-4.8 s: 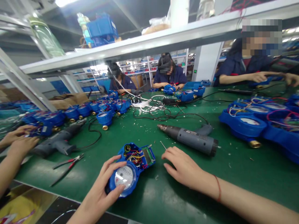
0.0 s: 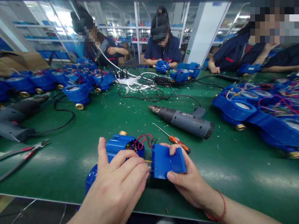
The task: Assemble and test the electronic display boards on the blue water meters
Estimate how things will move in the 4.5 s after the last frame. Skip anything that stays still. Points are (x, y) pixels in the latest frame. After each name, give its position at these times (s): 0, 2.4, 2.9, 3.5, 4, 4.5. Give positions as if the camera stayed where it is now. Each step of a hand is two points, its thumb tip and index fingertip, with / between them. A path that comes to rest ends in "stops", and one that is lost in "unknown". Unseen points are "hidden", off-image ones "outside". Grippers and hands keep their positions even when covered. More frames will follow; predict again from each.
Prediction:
blue water meter body: (114, 156) (110, 172) (110, 172) (118, 163) (124, 153) (124, 153)
blue display board module: (168, 162) (133, 194) (134, 195) (144, 197) (128, 204) (112, 211)
right hand: (168, 176)/(173, 156) outside/(147, 216) outside/(147, 217) (161, 200)/(155, 204) unknown

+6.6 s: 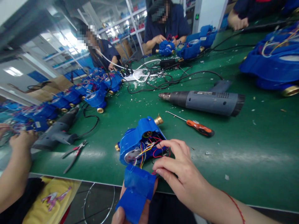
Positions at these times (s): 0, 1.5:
blue display board module: (135, 192) (141, 195)
left hand: (112, 207)/(127, 187) (107, 208)/(136, 175)
right hand: (160, 165)/(155, 173) (159, 181)/(160, 186)

